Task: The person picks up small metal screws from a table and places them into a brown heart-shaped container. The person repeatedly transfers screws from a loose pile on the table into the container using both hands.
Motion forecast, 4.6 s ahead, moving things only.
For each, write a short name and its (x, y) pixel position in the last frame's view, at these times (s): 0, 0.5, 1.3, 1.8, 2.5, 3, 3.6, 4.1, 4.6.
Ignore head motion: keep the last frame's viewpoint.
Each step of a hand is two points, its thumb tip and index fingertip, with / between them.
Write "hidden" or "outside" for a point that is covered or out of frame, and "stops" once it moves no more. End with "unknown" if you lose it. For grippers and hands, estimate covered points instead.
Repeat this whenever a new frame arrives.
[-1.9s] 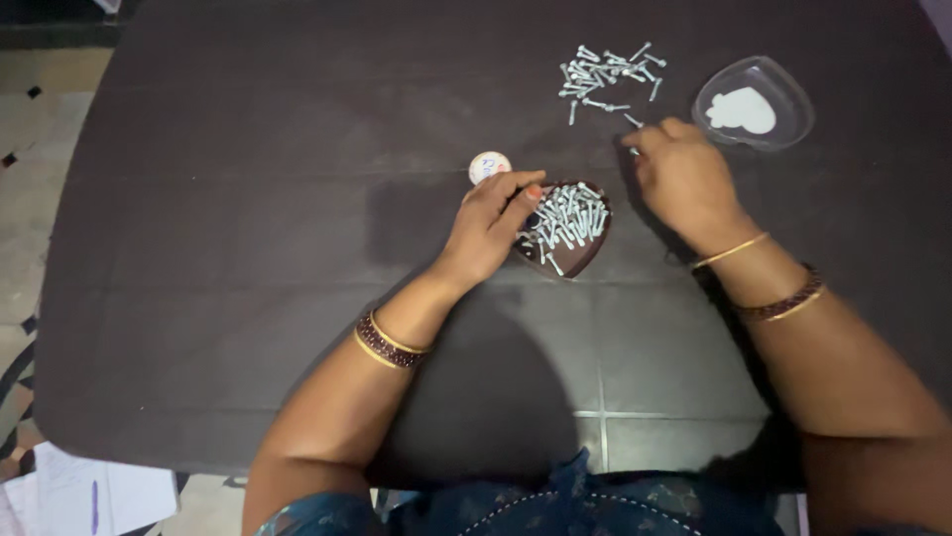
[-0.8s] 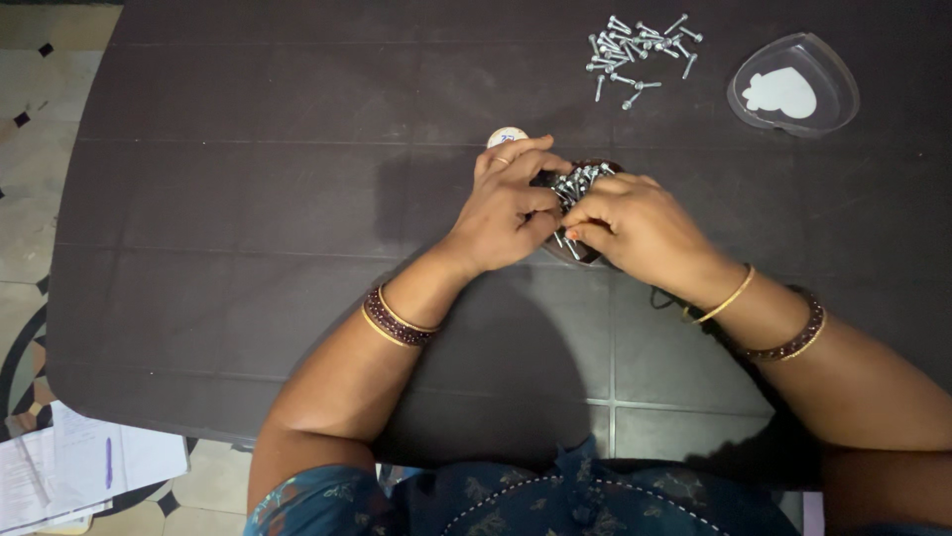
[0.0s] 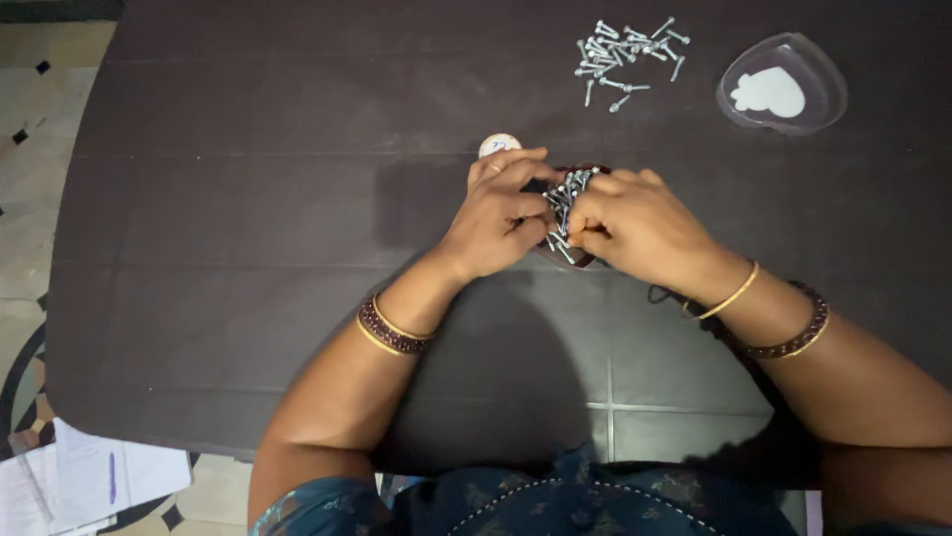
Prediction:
small silver screw: (619, 103) (603, 141) (580, 199) (571, 237) hidden hidden hidden hidden hidden
small silver screw: (637, 88) (637, 88) (637, 88) (637, 88) (637, 88) (621, 130) (602, 180) (577, 225) hidden
left hand: (544, 227)/(548, 225) (536, 159)/(547, 118) (542, 202)/(551, 160) (538, 207)/(553, 166) (538, 178)/(536, 135) (547, 178)/(555, 148) (534, 212)/(557, 155) (539, 208)/(559, 152) (548, 238)/(559, 157)
right hand: (585, 242)/(583, 241) (621, 122)/(613, 87) (590, 199)/(585, 188) (583, 230)/(583, 217) (664, 130)/(663, 116) (652, 110)/(620, 70) (612, 186)/(609, 173) (584, 231)/(578, 221) (598, 211)/(598, 205)

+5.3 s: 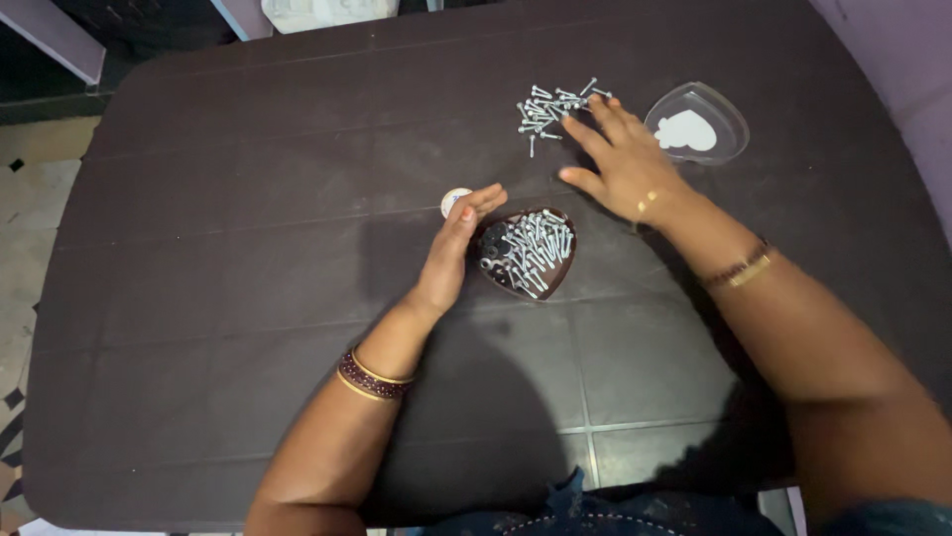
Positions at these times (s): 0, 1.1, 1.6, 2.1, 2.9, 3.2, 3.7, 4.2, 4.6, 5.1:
pile of silver screws: (556, 107) (572, 155) (591, 181) stops
small silver screw: hidden hidden (576, 210) (579, 209) (536, 276) (535, 278) hidden hidden hidden hidden
left hand: (466, 209)/(498, 190) (525, 243)/(519, 200) (480, 231)/(503, 207) (490, 220)/(501, 203) (498, 224)/(505, 207) (503, 231)/(510, 217) (542, 288)/(543, 275) (562, 301)/(544, 287) (569, 308)/(544, 294) (574, 316)/(531, 305)
right hand: (566, 176)/(570, 121) (554, 189)/(554, 144) (607, 177)/(597, 166) (588, 209)/(590, 205) (543, 278)/(547, 268) (544, 264)/(548, 255) (592, 205)/(587, 207) (628, 148)/(643, 155) (602, 172)/(613, 173) (602, 174)/(610, 171)

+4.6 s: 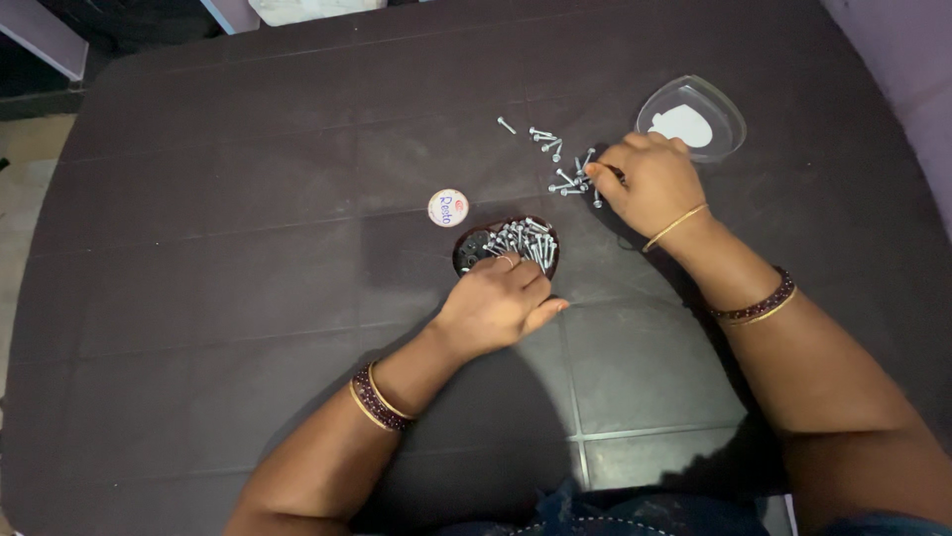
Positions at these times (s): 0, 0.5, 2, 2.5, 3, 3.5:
brown heart-shaped container: (507, 258) (509, 261) (516, 275) stops
left hand: (562, 311)/(536, 298) (568, 320)/(524, 309) (491, 214)/(473, 227) stops
right hand: (591, 171)/(602, 171) (590, 173)/(598, 170) (516, 285)/(507, 275) (540, 268)/(529, 260) (530, 294)/(527, 286) (513, 296)/(503, 292)

